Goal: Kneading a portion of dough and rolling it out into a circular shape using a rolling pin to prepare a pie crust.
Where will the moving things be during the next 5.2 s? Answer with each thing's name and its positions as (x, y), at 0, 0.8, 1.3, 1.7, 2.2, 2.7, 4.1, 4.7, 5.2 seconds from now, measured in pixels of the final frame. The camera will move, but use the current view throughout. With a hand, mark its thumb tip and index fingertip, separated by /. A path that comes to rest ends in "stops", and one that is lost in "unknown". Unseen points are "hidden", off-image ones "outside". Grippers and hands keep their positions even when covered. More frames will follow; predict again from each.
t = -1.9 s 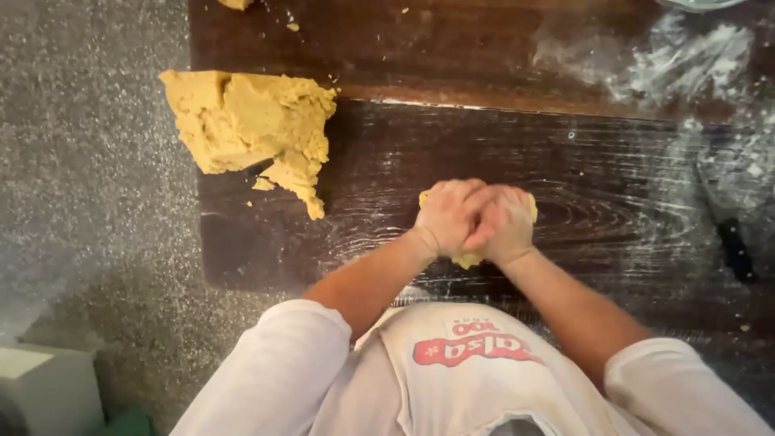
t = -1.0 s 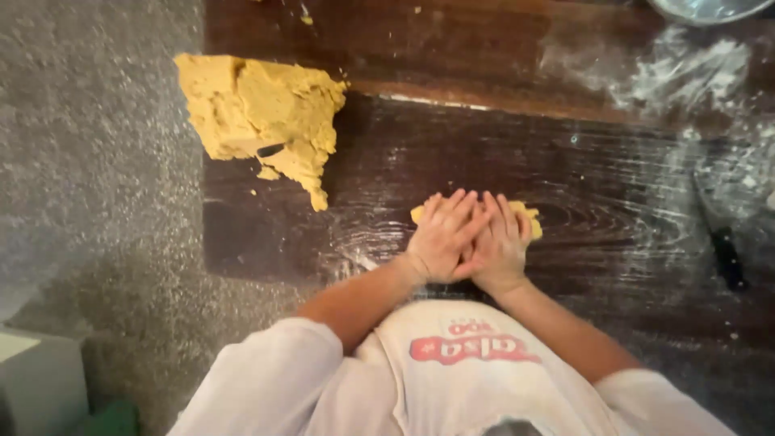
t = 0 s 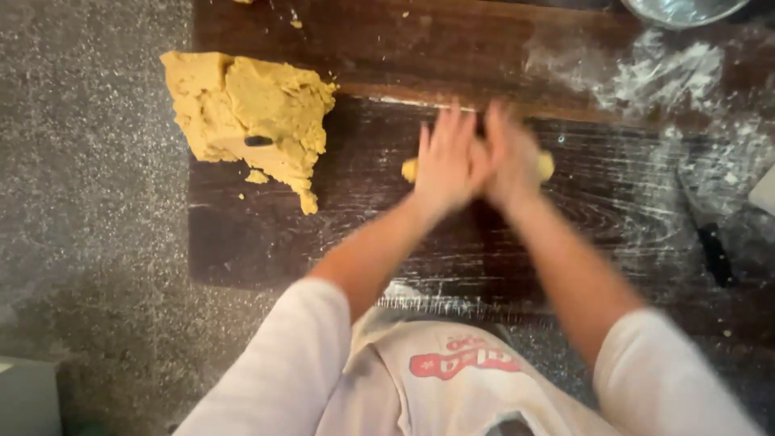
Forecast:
portion of yellow dough: (478, 170) (489, 157) (538, 199) (482, 217) (513, 197) (509, 201) (504, 154) (491, 238) (466, 237)
left hand: (481, 153)/(474, 110) (515, 155)/(493, 102) (515, 246)/(500, 179) (415, 253)/(423, 219) (550, 154)/(547, 131) (515, 206)/(523, 172) (529, 98)/(504, 51) (475, 273)/(459, 214) (453, 253)/(454, 222)
right hand: (477, 143)/(496, 107) (482, 144)/(506, 90) (578, 118)/(509, 162) (480, 213)/(489, 187) (542, 158)/(537, 154) (499, 202)/(524, 172) (519, 95)/(560, 67) (510, 242)/(532, 216) (478, 245)/(493, 224)

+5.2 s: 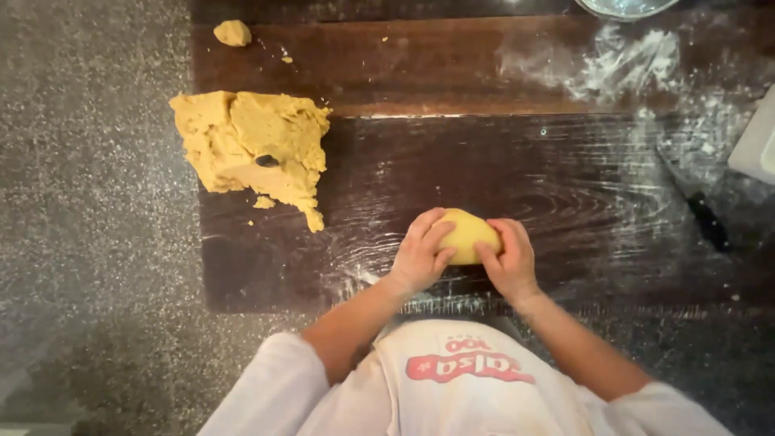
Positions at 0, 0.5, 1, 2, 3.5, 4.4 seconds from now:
portion of yellow dough: (466, 237) (465, 221) (466, 207) (470, 211) (481, 255) (459, 218)
left hand: (456, 252)/(453, 224) (458, 220)/(451, 199) (471, 202)/(472, 177) (476, 219)/(473, 176) (479, 282)/(471, 227) (451, 225)/(438, 218)
right hand: (478, 244)/(489, 223) (483, 214)/(487, 196) (465, 196)/(467, 182) (453, 206)/(459, 186) unknown

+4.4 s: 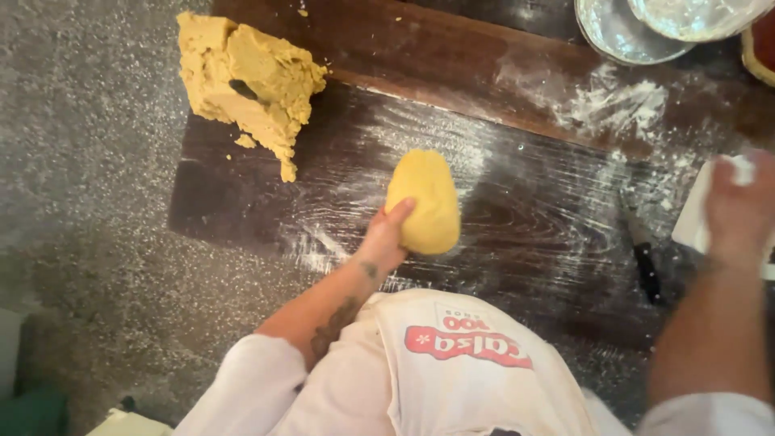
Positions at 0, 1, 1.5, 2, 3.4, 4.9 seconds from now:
portion of yellow dough: (424, 202) (447, 203) (456, 194) (464, 191) (465, 214) (438, 205)
left hand: (412, 204)/(406, 199) (501, 246)/(516, 217) (493, 244)/(512, 223) (506, 222)/(518, 179) (436, 173)/(435, 172) (386, 182)/(391, 171)
right hand: (716, 169)/(737, 160) (442, 226)/(449, 195) (447, 196)/(452, 168) (461, 213)/(468, 177) (526, 213)/(520, 214) (486, 182)/(478, 189)

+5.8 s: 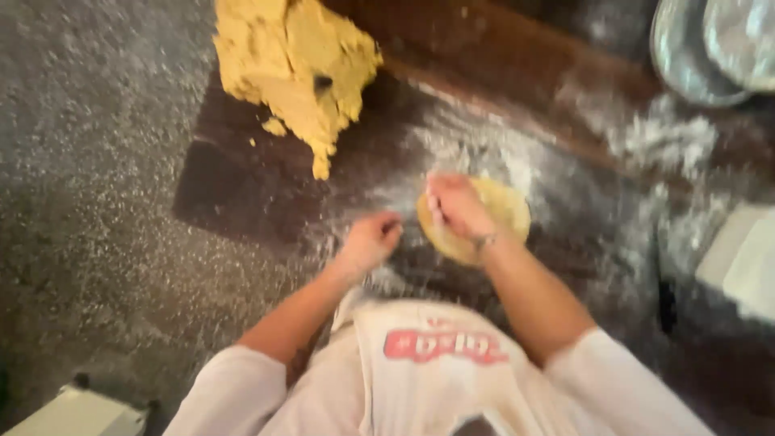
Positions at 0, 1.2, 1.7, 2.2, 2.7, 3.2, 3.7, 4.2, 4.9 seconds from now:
wooden rolling pin: hidden hidden (736, 194) (736, 194) (736, 194) (713, 228) (590, 284) (470, 235) (481, 232)
left hand: (400, 222)/(401, 217) (438, 210)/(428, 207) (486, 245)/(485, 203) (490, 261)/(504, 212) (484, 269)/(505, 221) (447, 231)/(442, 233) (310, 145)/(306, 140) (342, 190)/(344, 192) (341, 185)/(338, 202)
right hand: (435, 184)/(435, 193) (481, 196)/(479, 213) (473, 239)/(494, 204) (474, 237)/(490, 202) (651, 225)/(684, 210) (696, 230)/(705, 207) (575, 352)/(600, 298) (596, 251)/(600, 232) (674, 285)/(665, 291)

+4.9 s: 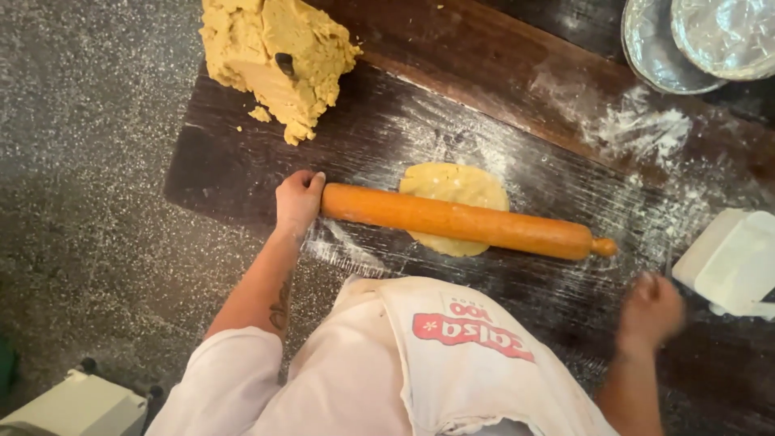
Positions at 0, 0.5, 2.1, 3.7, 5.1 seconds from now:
wooden rolling pin: (454, 220) (456, 170) (445, 183) (449, 148) (527, 233)
black-handled kitchen knife: (643, 274) hidden hidden hidden (665, 296)
left hand: (319, 174)/(317, 190) (305, 146)/(306, 161) (291, 153)/(295, 165) (285, 139)/(296, 154) (424, 114)/(430, 107)
right hand: (644, 275)/(637, 282) (606, 170)/(607, 178) (596, 165)/(593, 160) (599, 109)/(595, 119) (515, 259)/(541, 230)

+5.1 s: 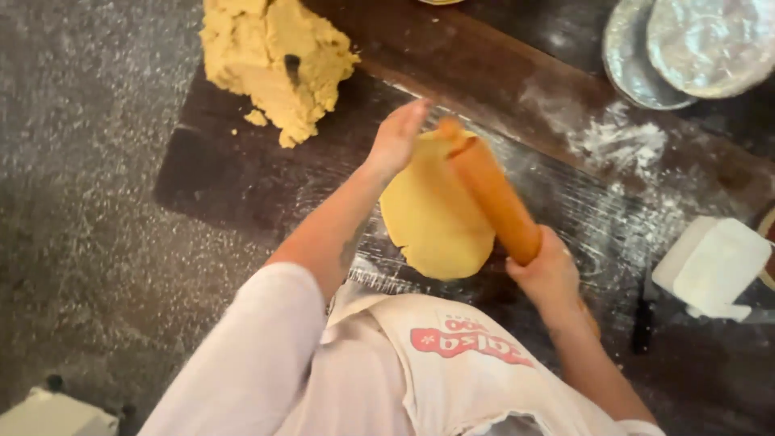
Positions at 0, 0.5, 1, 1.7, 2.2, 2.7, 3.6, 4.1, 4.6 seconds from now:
portion of yellow dough: (438, 208) (404, 213) (327, 216) (337, 215) (481, 192) stops
wooden rolling pin: (518, 237) (580, 285) (560, 284) (560, 284) (580, 276) (511, 222) (475, 206) (487, 183) (507, 142)
left hand: (423, 119)/(427, 113) (377, 191)/(369, 189) (279, 216)/(281, 215) (296, 216)/(294, 213) (445, 180)/(439, 173) (355, 128)/(360, 139) (353, 133)/(348, 154) (359, 120)/(356, 136) (372, 74)/(377, 94)
right hand: (508, 262)/(532, 234) (562, 296)/(592, 284) (674, 264)/(680, 255) (527, 243)/(531, 229) (555, 269)/(606, 235) (483, 227)/(496, 179) (608, 226)/(600, 239) (618, 226)/(617, 226) (645, 176)/(642, 177)

